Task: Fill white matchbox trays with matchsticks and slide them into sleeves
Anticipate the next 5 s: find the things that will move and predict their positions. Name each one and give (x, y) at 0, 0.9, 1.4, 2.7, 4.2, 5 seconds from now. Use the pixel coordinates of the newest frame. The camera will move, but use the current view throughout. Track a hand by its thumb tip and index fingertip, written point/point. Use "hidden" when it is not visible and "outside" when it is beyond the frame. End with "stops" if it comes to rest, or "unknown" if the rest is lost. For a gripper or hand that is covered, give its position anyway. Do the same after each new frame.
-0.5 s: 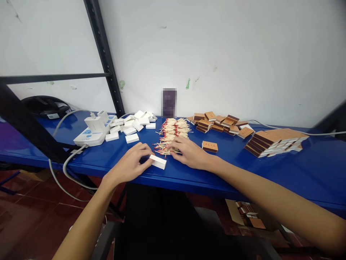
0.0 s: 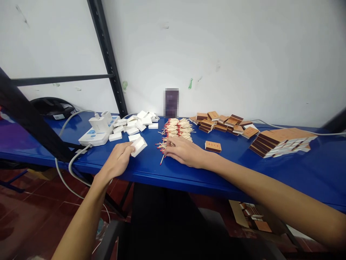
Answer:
white matchbox tray: (138, 146) (158, 170) (165, 165) (164, 162) (166, 171) (162, 170)
left hand: (134, 146)/(131, 156) (151, 161)/(154, 169) (163, 156)/(160, 158) (163, 168)/(161, 161) (165, 177)/(160, 172) (159, 178)/(163, 166)
right hand: (168, 154)/(166, 156) (162, 158)/(163, 161) (174, 153)/(178, 155) (170, 146)/(169, 148) (170, 153)/(170, 153) (164, 153)/(166, 154)

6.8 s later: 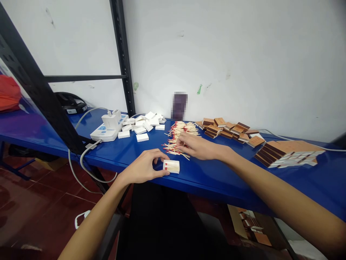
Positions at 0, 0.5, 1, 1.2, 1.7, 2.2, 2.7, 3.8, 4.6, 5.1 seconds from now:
left hand: (170, 173)/(170, 163) (171, 170)/(168, 161) (171, 170)/(168, 161) (171, 169)/(169, 160) (171, 171)/(171, 165) (172, 171)/(172, 164) (170, 170)/(173, 165) (169, 174)/(170, 171) stops
right hand: (178, 147)/(181, 150) (168, 151)/(169, 155) (169, 159)/(170, 162) (182, 152)/(181, 155) (188, 156)/(189, 159) (183, 159)/(183, 161) (187, 156)/(186, 158) (173, 155)/(176, 158) (187, 163)/(189, 163) (187, 158)/(189, 159)

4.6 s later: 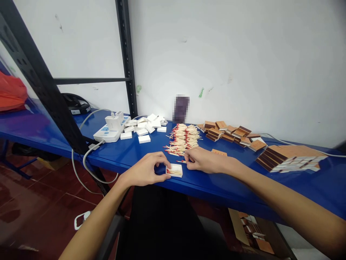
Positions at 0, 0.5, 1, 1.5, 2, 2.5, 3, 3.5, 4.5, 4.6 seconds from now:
white matchbox tray: (175, 170) (174, 170) (174, 169) (171, 158) (172, 165) (173, 171) (173, 165) stops
left hand: (171, 177)/(172, 171) (171, 175)/(171, 171) (171, 175)/(172, 163) (168, 163)/(170, 151) (168, 170)/(172, 160) (168, 177)/(173, 164) (171, 171)/(171, 160) (173, 169)/(172, 161) (173, 173)/(172, 164) (173, 172)/(172, 162)
right hand: (188, 165)/(190, 165) (189, 160)/(191, 161) (179, 167)/(181, 168) (190, 158)/(192, 162) (188, 156)/(182, 160) (180, 163)/(181, 167) (179, 162)/(180, 165) (193, 150)/(190, 152) (192, 156)/(194, 158) (185, 156)/(188, 159)

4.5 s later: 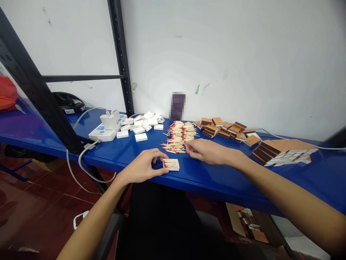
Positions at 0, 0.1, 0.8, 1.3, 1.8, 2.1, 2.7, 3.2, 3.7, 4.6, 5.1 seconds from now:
right hand: (189, 153)/(191, 155) (182, 154)/(185, 156) (180, 150)/(181, 151) (181, 152)/(182, 154) (180, 152)/(183, 155) (180, 155)/(182, 157) (173, 151)/(174, 154) (176, 155)/(177, 157) (181, 151)/(183, 154) (181, 155)/(185, 159) (178, 152)/(181, 155)

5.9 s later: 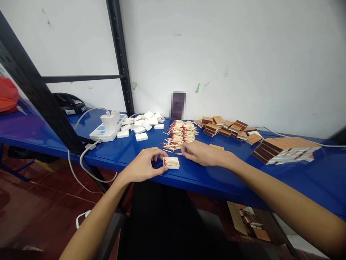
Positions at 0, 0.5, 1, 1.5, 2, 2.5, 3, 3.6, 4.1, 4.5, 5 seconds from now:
red-tipped matchstick: hidden hidden hidden hidden hidden hidden (173, 155) (171, 191) (171, 191) (163, 225) (166, 222)
left hand: (168, 168)/(168, 159) (166, 166)/(167, 159) (165, 170)/(169, 162) (167, 170)/(169, 161) (166, 170)/(168, 162) (167, 170)/(169, 161) (167, 170)/(169, 161) (168, 170)/(169, 162) (168, 170)/(169, 161) (168, 171)/(174, 163) (168, 171)/(171, 164)
right hand: (183, 153)/(185, 156) (173, 150)/(175, 153) (190, 162)/(193, 165) (206, 149)/(200, 151) (194, 149)/(193, 150) (193, 148)/(194, 151) (174, 156)/(174, 158) (176, 155)/(173, 157) (170, 203)/(172, 206) (168, 223)/(166, 226) (173, 226)/(176, 225)

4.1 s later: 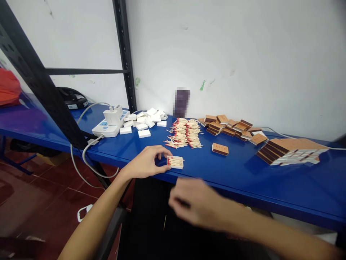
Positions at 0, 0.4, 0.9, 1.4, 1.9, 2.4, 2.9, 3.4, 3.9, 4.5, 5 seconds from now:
red-tipped matchstick: (165, 222) (164, 221) (169, 219) (192, 144) hidden hidden hidden hidden hidden hidden hidden
right hand: (172, 200)/(174, 203) (169, 220)/(166, 222) (174, 222)/(178, 222) (194, 149)/(195, 151) (198, 146)/(198, 149) (199, 156)/(202, 157) (196, 155)/(199, 156) (199, 155)/(200, 156) (195, 157)/(199, 158) (193, 147)/(195, 149) (190, 148)/(192, 151)

